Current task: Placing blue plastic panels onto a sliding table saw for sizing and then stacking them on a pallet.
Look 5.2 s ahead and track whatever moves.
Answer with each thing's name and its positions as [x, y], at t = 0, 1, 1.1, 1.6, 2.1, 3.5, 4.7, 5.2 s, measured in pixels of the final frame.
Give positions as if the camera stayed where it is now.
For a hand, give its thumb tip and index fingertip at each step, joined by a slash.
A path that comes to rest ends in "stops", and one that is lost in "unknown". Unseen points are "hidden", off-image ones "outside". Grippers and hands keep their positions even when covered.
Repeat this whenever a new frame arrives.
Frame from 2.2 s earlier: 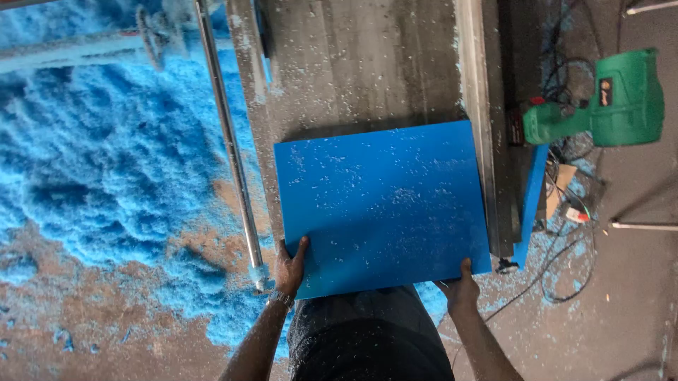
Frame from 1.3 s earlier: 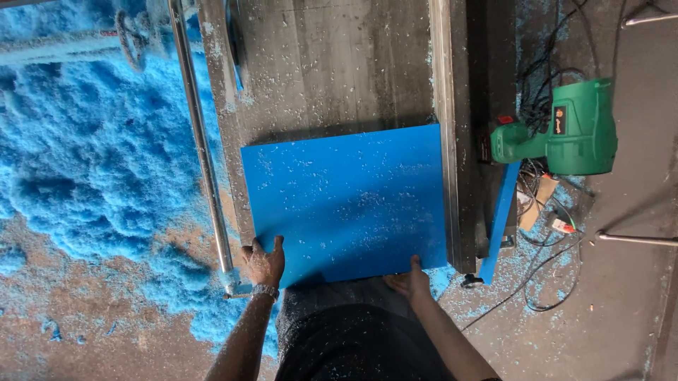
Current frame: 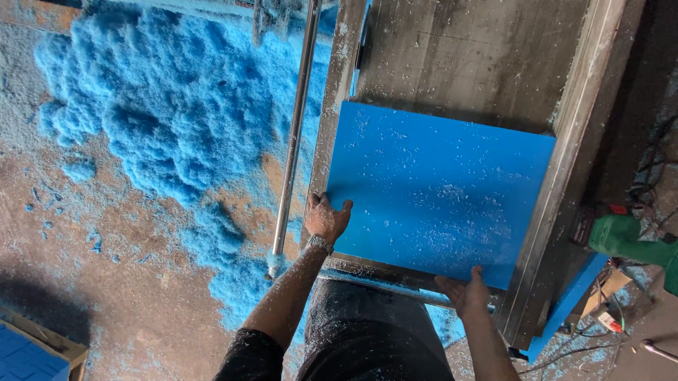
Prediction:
blue plastic panel: [436, 195] [425, 170] [414, 162] [402, 149] [409, 146] [418, 147] [425, 143] [428, 141]
left hand: [349, 204]/[321, 194] [369, 223]/[356, 183] [378, 239]/[373, 189] [385, 228]/[381, 173] [382, 226]/[384, 169] [386, 227]/[388, 169] [336, 154]/[311, 152] [342, 159]/[310, 150]
right hand: [479, 267]/[462, 276] [442, 259]/[460, 231] [437, 246]/[450, 210] [423, 235]/[448, 187] [420, 233]/[448, 187] [425, 234]/[453, 187] [432, 229]/[457, 179] [435, 227]/[461, 177]

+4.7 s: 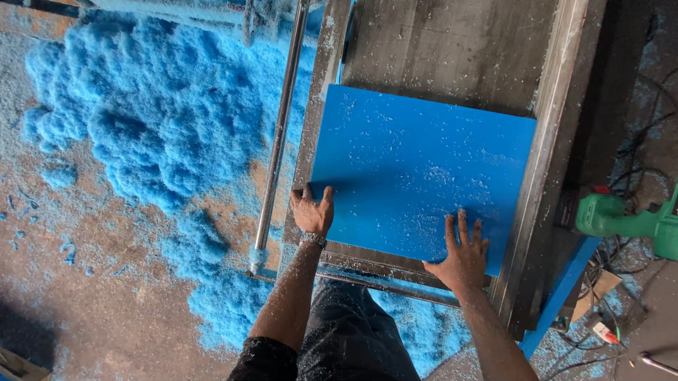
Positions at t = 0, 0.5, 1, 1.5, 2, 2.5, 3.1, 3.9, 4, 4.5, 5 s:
blue plastic panel: [418, 180] [422, 179] [412, 172] [412, 173] [420, 172] [419, 169] [421, 163] [420, 159] [420, 157] [415, 151] [415, 146]
left hand: [332, 188]/[308, 183] [338, 192]/[308, 182] [400, 252]/[395, 196] [395, 251]/[394, 193] [395, 250]/[397, 193] [396, 248]/[399, 189] [396, 244]/[399, 185] [402, 244]/[398, 180] [404, 245]/[397, 178] [399, 234]/[398, 174] [397, 232]/[397, 169]
right hand: [425, 264]/[449, 217] [428, 262]/[453, 215] [425, 256]/[452, 211] [421, 257]/[453, 212] [422, 256]/[455, 212] [422, 253]/[456, 211] [423, 248]/[458, 206] [422, 246]/[456, 201] [422, 243]/[456, 199] [423, 237]/[457, 191] [423, 236]/[455, 187]

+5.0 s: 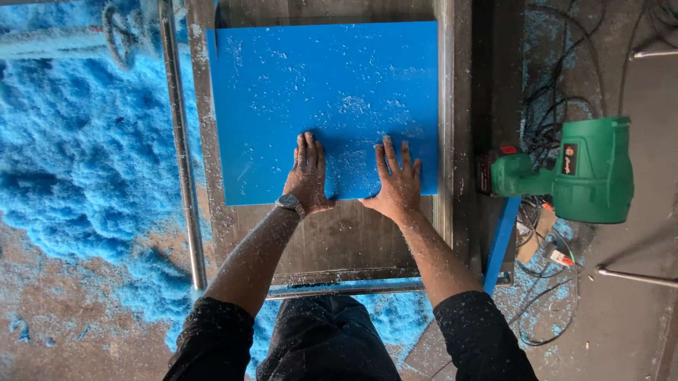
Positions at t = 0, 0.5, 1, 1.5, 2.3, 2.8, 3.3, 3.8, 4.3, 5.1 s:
blue plastic panel: [327, 113] [323, 114] [305, 110] [302, 106] [301, 92] [295, 83] [298, 79] [298, 78] [295, 70] [292, 43]
left hand: [333, 205]/[314, 142] [333, 205]/[314, 143] [328, 204]/[303, 141] [327, 199]/[306, 135] [326, 188]/[305, 127] [322, 182]/[296, 119] [317, 179]/[296, 115] [319, 175]/[298, 108] [318, 168]/[296, 99] [311, 142]/[293, 70]
right hand: [362, 203]/[378, 146] [361, 200]/[377, 145] [357, 197]/[367, 139] [356, 194]/[369, 138] [354, 184]/[367, 127] [349, 175]/[360, 118] [347, 173]/[359, 116] [349, 170]/[363, 112] [347, 161]/[361, 102] [343, 136]/[357, 76]

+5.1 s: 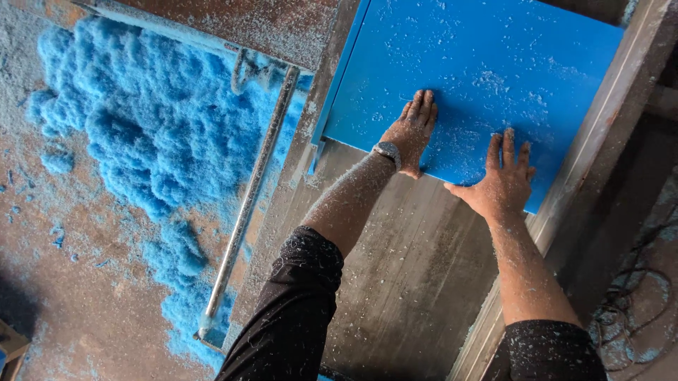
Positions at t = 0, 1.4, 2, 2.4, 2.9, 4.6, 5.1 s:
blue plastic panel: [466, 85] outside stops
thin blue plastic offcut strip: [343, 61] [343, 61] [343, 61] [343, 61] [343, 61] [318, 9] outside
left hand: [414, 180]/[430, 103] [553, 96]/[541, 76] [370, 373]/[377, 362] [313, 342]/[314, 329] [233, 290]/[236, 277] outside outside
right hand: [450, 187]/[497, 135] [485, 213]/[509, 179] [489, 216]/[508, 192] [401, 285]/[430, 270] [365, 301]/[373, 301] unknown

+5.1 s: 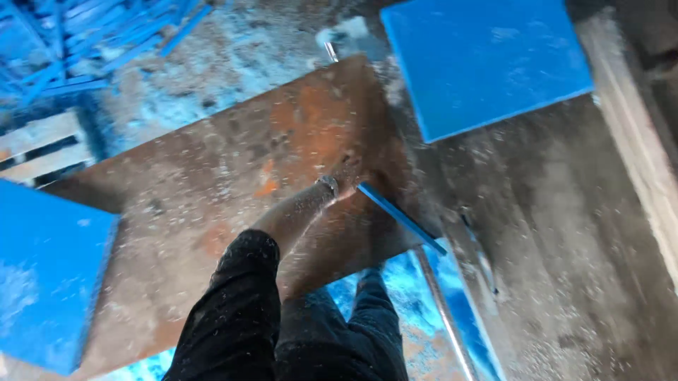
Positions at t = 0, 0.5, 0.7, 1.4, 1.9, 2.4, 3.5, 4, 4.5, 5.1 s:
blue plastic panel: [485, 61] [485, 61] [485, 61] [485, 61] [453, 61] [375, 72] [171, 240] [169, 234] [174, 232] [188, 176]
thin blue plastic offcut strip: [396, 214] [227, 206] [41, 113] hidden hidden hidden hidden hidden hidden hidden
left hand: [356, 183]/[364, 173] [230, 250]/[229, 255] [126, 167]/[154, 166] [352, 75]/[341, 77] [372, 46]/[364, 54] [297, 113]/[292, 114] [89, 314]/[113, 314] [76, 303]/[97, 312] [91, 298]/[115, 295] [116, 256]/[104, 249]

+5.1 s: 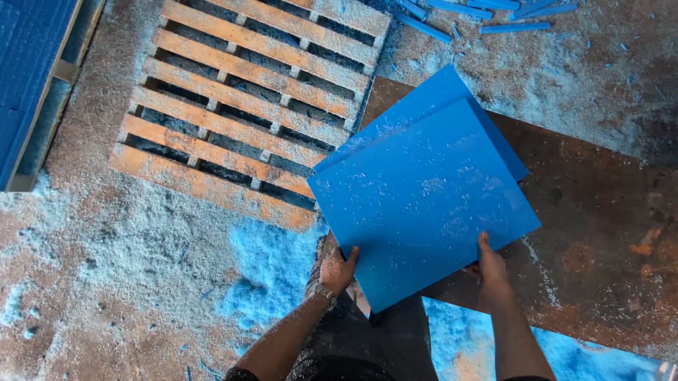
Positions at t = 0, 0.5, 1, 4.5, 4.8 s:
blue plastic panel: [424, 201] [401, 179] [401, 174] [125, 121] [98, 138]
left hand: [357, 246]/[340, 224] [329, 227]/[322, 229] [303, 195]/[302, 201] [96, 199]/[136, 210] [94, 233]/[132, 236]
right hand: [484, 234]/[471, 248] [485, 207]/[501, 206] [492, 171]/[510, 168] unknown

